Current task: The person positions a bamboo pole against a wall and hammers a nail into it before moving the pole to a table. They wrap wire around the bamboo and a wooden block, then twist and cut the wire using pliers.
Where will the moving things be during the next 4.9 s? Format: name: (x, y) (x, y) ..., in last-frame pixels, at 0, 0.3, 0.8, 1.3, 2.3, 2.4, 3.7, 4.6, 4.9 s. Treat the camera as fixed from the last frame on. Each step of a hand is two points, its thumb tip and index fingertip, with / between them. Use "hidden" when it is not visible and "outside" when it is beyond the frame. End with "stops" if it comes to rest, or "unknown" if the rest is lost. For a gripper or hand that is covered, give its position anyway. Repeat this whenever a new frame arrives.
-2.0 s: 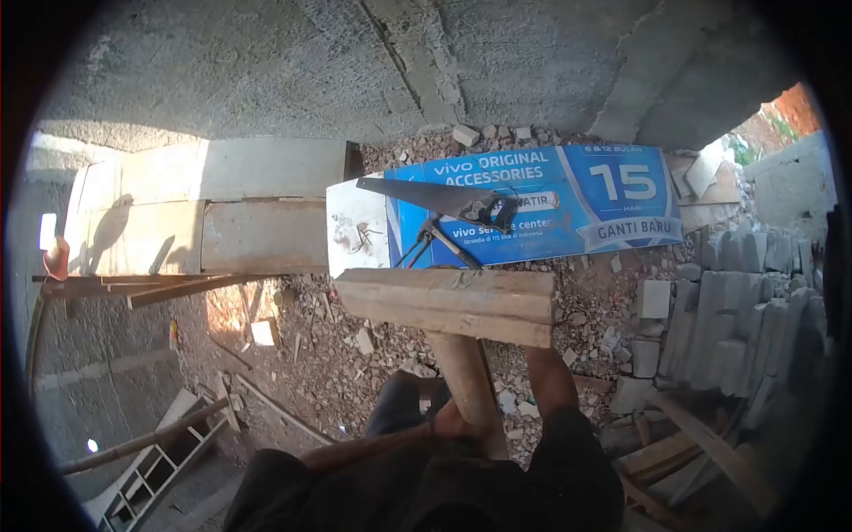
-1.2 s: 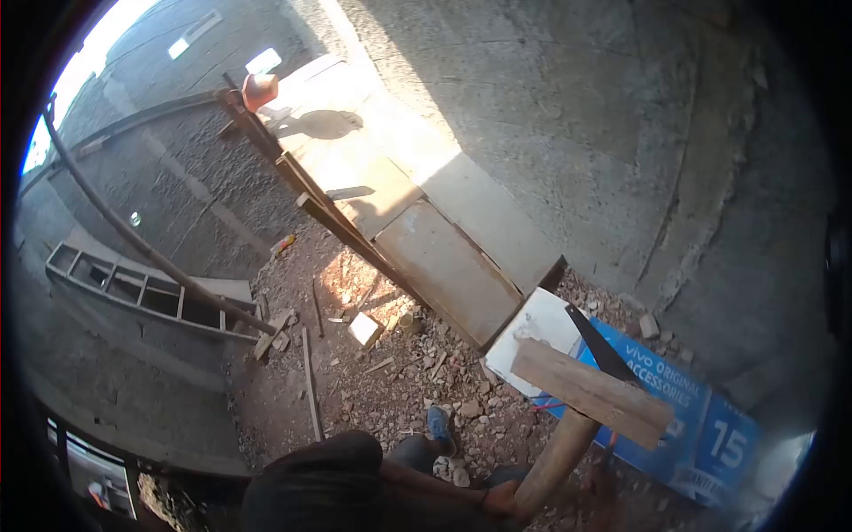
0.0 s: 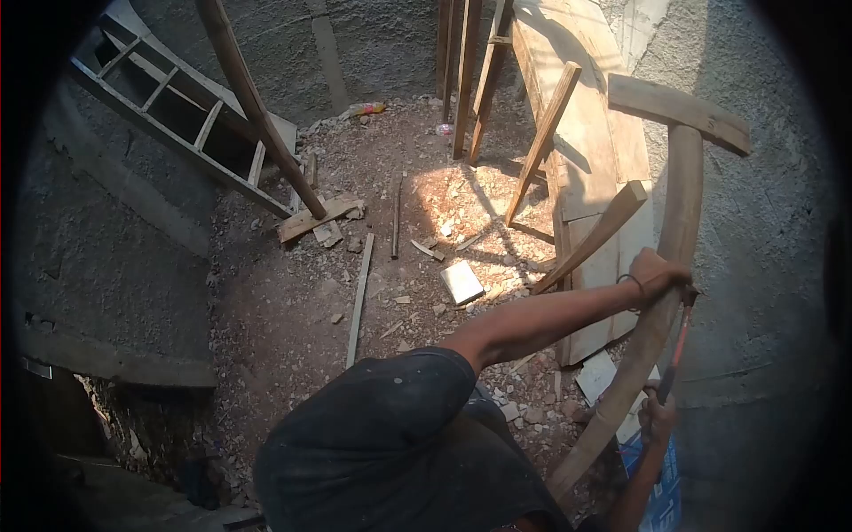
bamboo pole with wooden crosspiece: (659, 317) (510, 181) (355, 32) outside outside outside outside outside outside
claw hammer with orange and black handle: (679, 346) (616, 277) (449, 136) (441, 57) outside outside outside outside outside
left hand: (691, 280)/(668, 279) (507, 78)/(518, 78) outside outside outside outside outside outside outside
right hand: (655, 394)/(651, 386) (574, 345)/(588, 320) (420, 191)/(433, 186) (405, 53)/(410, 58) outside outside outside outside outside

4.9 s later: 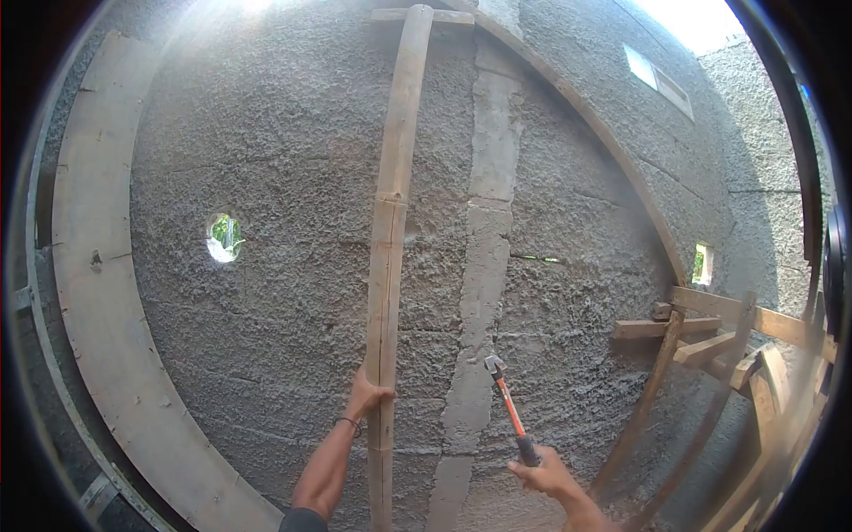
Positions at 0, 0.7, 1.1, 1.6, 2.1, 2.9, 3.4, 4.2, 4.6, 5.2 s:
bamboo pole with wooden crosspiece: (383, 319) (382, 314) (376, 307) (329, 370) (325, 410) (443, 318) (450, 333) (473, 341) (481, 408) (490, 427)
claw hammer with orange and black handle: (511, 407) (502, 431) (538, 430) (529, 434) (479, 432) (496, 428) (511, 448) (532, 412) (527, 378) (518, 408)
long pale plywood board: (111, 335) (111, 335) (111, 335) (111, 335) (111, 335) (111, 335) (111, 335) (111, 335) (111, 335) (128, 391)
left hand: (394, 390)/(381, 361) (397, 391)/(386, 367) (389, 389)/(379, 362) (343, 369)/(331, 333) (356, 385)/(344, 348) (435, 399)/(423, 366) (445, 401)/(432, 368) (455, 423)/(428, 371) (376, 453)/(328, 409) (106, 404)/(88, 420)
right hand: (508, 463)/(519, 466) (501, 480)/(508, 483) (526, 478)/(536, 484) (519, 475)/(529, 483) (472, 467)/(476, 472) (487, 469)/(493, 477) (497, 484)/(504, 495) (497, 451)/(506, 441) (482, 416)/(498, 397) (496, 408)/(498, 406)

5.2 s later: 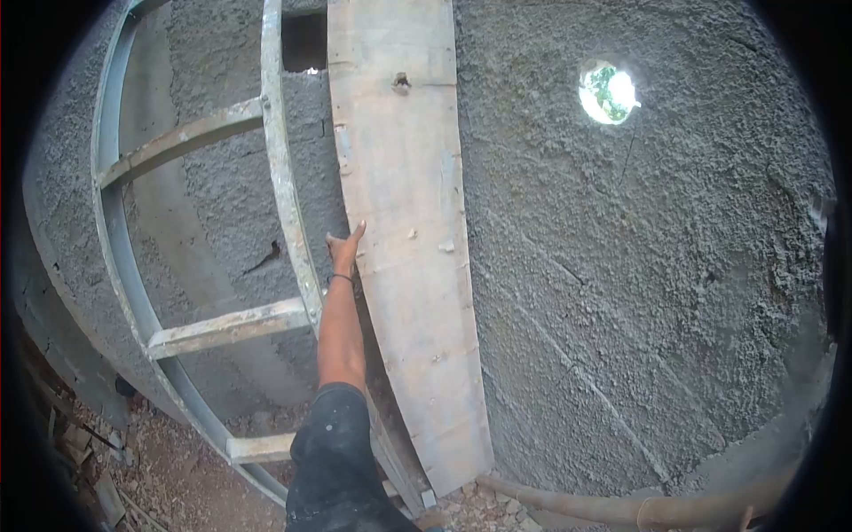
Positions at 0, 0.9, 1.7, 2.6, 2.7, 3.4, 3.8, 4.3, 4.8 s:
bamboo pole with wooden crosspiece: (719, 509) (741, 460) (665, 296) (533, 176) (539, 170) (714, 294) (736, 362) (746, 411) (748, 435)
claw hammer with orange and black handle: (745, 517) (766, 463) (761, 264) (545, 183) (552, 185) (716, 332) (734, 390) (734, 446) (727, 476)
long pale plywood board: (406, 219) (391, 180) (299, 320) (289, 210) (290, 211) (284, 191) (286, 188) (271, 245) (370, 311)
left hand: (367, 223)/(332, 232) (352, 209)/(341, 219) (253, 289)/(250, 302) (285, 307)/(277, 310) (285, 305)/(279, 311) (285, 303)/(284, 305) (289, 294)/(284, 295) (394, 377)/(316, 383) (651, 478)/(663, 461)

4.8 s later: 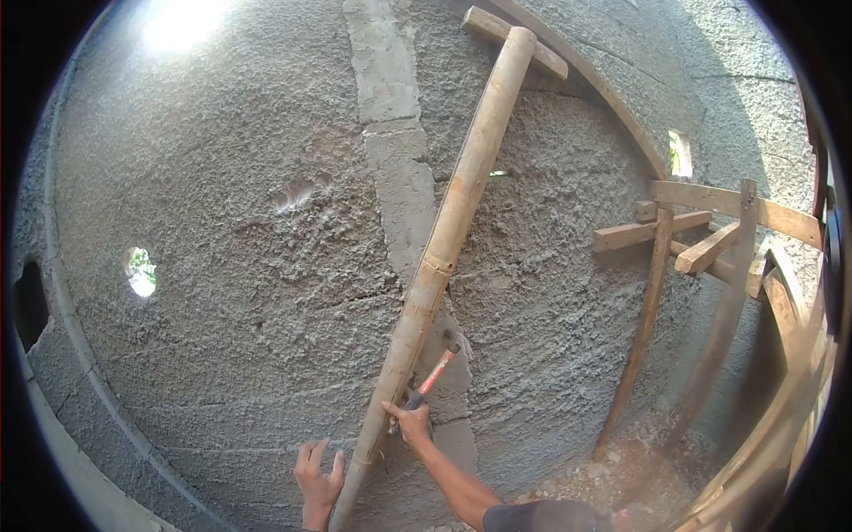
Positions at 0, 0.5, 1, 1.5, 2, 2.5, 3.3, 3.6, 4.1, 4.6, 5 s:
bamboo pole with wooden crosspiece: (406, 348) (414, 334) (430, 332) (428, 329) (427, 331) (484, 342) (474, 334) (471, 338) (465, 367) (461, 362) (327, 319)
claw hammer with orange and black handle: (433, 376) (440, 372) (452, 379) (536, 312) (502, 37) (587, 69) (646, 165) (641, 195) (605, 242) (566, 286) (447, 151)
left hand: (339, 455)/(328, 442) (423, 382)/(406, 346) (425, 373)/(416, 341) (423, 377)/(412, 341) (421, 375)/(411, 341) (470, 384)/(470, 358) (461, 375)/(461, 347) (463, 375)/(462, 346) (466, 382)/(463, 355) (452, 402)/(437, 369) (340, 369)/(310, 343)
right hand: (384, 404)/(394, 389) (397, 398)/(407, 389) (404, 404)/(409, 407) (528, 346)/(542, 334) (532, 59)/(521, 34) (605, 100)/(602, 75) (646, 185)/(652, 174) (642, 208)/(643, 200) (602, 266)/(610, 254) (558, 260)/(560, 266) (413, 210)/(428, 203)

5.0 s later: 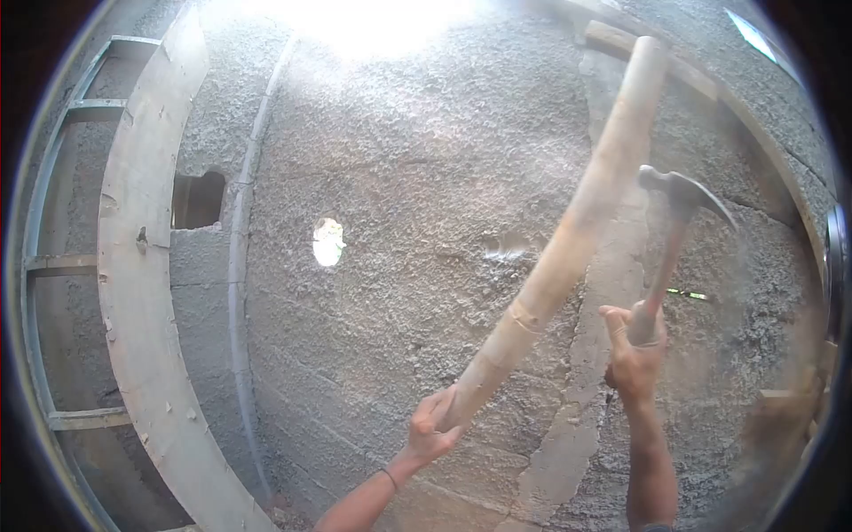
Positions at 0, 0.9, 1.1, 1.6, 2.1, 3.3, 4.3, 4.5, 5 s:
bamboo pole with wooden crosspiece: (482, 378) (412, 323) (446, 352) (552, 474) outside (490, 326) (290, 475) (264, 507) outside
claw hammer with orange and black handle: (666, 259) (677, 336) (704, 424) hidden hidden hidden (383, 499) (365, 507) outside
left hand: (465, 427)/(454, 391) (409, 367)/(397, 350) (425, 418)/(413, 387) (430, 524)/(472, 493) outside (417, 409)/(491, 460) (316, 434)/(299, 385) (281, 474)/(261, 422) unknown
right hand: (614, 313)/(630, 310) (627, 384)/(634, 385) (645, 452)/(649, 456) outside unknown

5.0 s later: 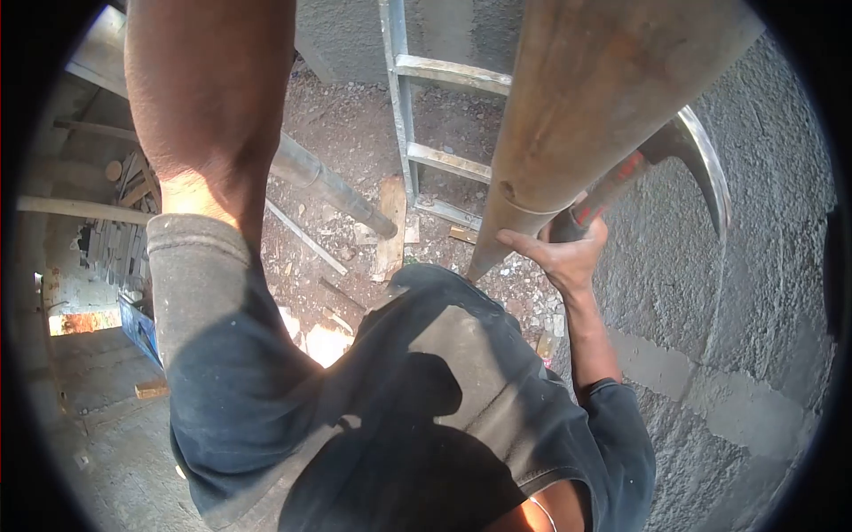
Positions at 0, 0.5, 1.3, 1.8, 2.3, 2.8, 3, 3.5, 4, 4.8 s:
bamboo pole with wooden crosspiece: (572, 106) (379, 108) hidden hidden hidden hidden hidden hidden hidden hidden
claw hammer with orange and black handle: (619, 180) (440, 136) (365, 91) (363, 102) (419, 87) (390, 101) (406, 84) (423, 93) (435, 93) (413, 94)
left hand: outside (269, 86)/outside unknown
right hand: (502, 233)/(545, 165) (400, 202)/(411, 155) (387, 148)/(369, 114) (396, 173)/(377, 127) (434, 132)/(439, 89) (411, 149)/(409, 108) (419, 143)/(411, 93) (436, 139)/(434, 101) (456, 145)/(442, 108) (440, 160)/(412, 99)

